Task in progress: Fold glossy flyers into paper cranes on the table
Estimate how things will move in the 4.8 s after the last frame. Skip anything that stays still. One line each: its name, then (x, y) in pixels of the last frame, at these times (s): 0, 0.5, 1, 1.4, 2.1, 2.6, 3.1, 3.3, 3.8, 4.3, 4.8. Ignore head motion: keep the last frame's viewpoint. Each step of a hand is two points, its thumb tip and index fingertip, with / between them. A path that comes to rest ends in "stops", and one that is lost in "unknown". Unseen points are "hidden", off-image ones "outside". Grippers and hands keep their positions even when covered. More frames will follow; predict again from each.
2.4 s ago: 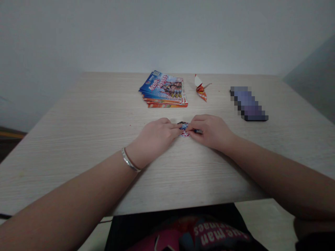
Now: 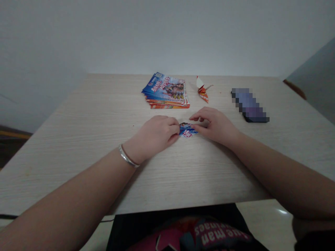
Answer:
left hand: (180, 135)/(176, 135) (180, 133)/(179, 123) (179, 129)/(181, 120) (181, 132)/(180, 130) (180, 136)/(178, 137) (180, 136)/(177, 136) stops
right hand: (193, 126)/(190, 123) (188, 132)/(185, 122) (191, 130)/(190, 128) (188, 130)/(187, 132) (188, 136)/(186, 136) (187, 135)/(188, 136) (184, 137)/(185, 136) (185, 134)/(186, 136) (186, 130)/(185, 130) (186, 133)/(184, 134) (186, 132)/(185, 133)

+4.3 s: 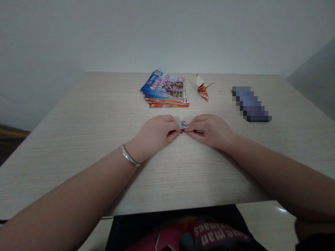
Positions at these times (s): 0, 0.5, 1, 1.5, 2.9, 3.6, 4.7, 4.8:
right hand: (188, 132)/(185, 134) (188, 131)/(186, 132) (188, 131)/(187, 133) (188, 132)/(189, 134) (198, 134)/(192, 134) (202, 134)/(196, 135) (189, 137)/(185, 134) (190, 140)/(186, 135)

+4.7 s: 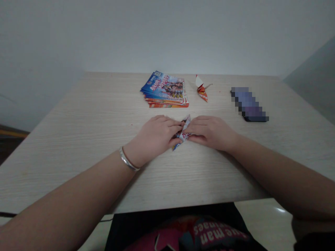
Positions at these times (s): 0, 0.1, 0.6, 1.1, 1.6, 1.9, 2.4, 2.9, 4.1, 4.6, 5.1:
left hand: (182, 141)/(182, 131) (182, 144)/(183, 130) (178, 136)/(183, 134) (182, 137)/(179, 136) (180, 135)/(180, 136) (181, 136)/(179, 136) (180, 135)/(178, 137) (178, 133)/(179, 134) (179, 136)/(178, 136) (178, 133)/(177, 134) (177, 132)/(177, 134)
right hand: (187, 138)/(184, 135) (188, 140)/(184, 136) (189, 136)/(186, 133) (187, 136)/(188, 136) (186, 133)/(186, 136) (187, 135)/(188, 136) (187, 134)/(190, 136) (187, 133)/(193, 136) (187, 136)/(188, 137) (184, 133)/(192, 136) (186, 132)/(192, 136)

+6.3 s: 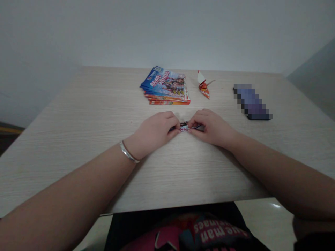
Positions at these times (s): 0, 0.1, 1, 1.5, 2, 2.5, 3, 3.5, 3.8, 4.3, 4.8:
left hand: (179, 130)/(177, 131) (179, 130)/(177, 131) (179, 127)/(179, 129) (178, 128)/(179, 129) (178, 128)/(180, 128) (179, 130)/(181, 129) (178, 130)/(182, 128) (179, 130)/(183, 128) (180, 131)/(186, 126) (180, 134)/(189, 127) (180, 132)/(180, 132)
right hand: (189, 130)/(189, 130) (188, 130)/(189, 130) (186, 126)/(191, 130) (187, 125)/(192, 129) (187, 126)/(192, 129) (188, 125)/(193, 128) (190, 125)/(192, 124) (199, 123)/(197, 124) (193, 126)/(190, 128) (195, 128)/(192, 130) (197, 129)/(191, 129)

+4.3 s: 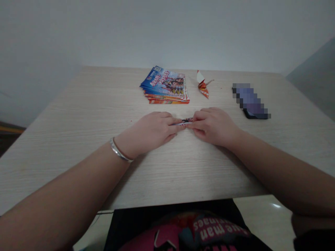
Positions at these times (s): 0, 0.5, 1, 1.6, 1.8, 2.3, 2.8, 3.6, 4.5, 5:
left hand: (178, 134)/(187, 127) (178, 132)/(178, 131) (178, 132)/(177, 131) (180, 130)/(181, 129) (180, 129)/(179, 127) (180, 127)/(181, 125) (181, 122)/(178, 124) (184, 123)/(182, 121) (183, 123)/(181, 126) (183, 122)/(181, 125)
right hand: (193, 128)/(190, 129) (194, 129)/(189, 129) (193, 129)/(188, 129) (195, 129)/(192, 127) (189, 127)/(188, 124) (189, 126)/(187, 127) (191, 121)/(190, 122) (190, 119)/(186, 120) (190, 123)/(190, 124) (190, 123)/(191, 124)

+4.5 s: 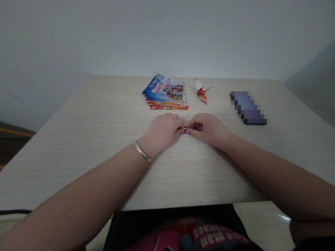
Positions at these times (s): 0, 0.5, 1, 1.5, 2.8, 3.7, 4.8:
folded blue glossy flyer: (186, 130) (186, 131) (184, 129) (183, 130) (183, 120) (183, 122) (185, 120)
left hand: (182, 129)/(179, 132) (182, 129)/(180, 131) (178, 129)/(176, 130) (177, 128)/(176, 131) (186, 126)/(187, 123) (182, 122)/(178, 119) (184, 123)/(183, 120)
right hand: (189, 130)/(188, 131) (188, 130)/(189, 131) (194, 129)/(191, 128) (197, 129)/(197, 130) (185, 128)/(188, 122) (189, 126)/(188, 126) (190, 124)/(192, 126)

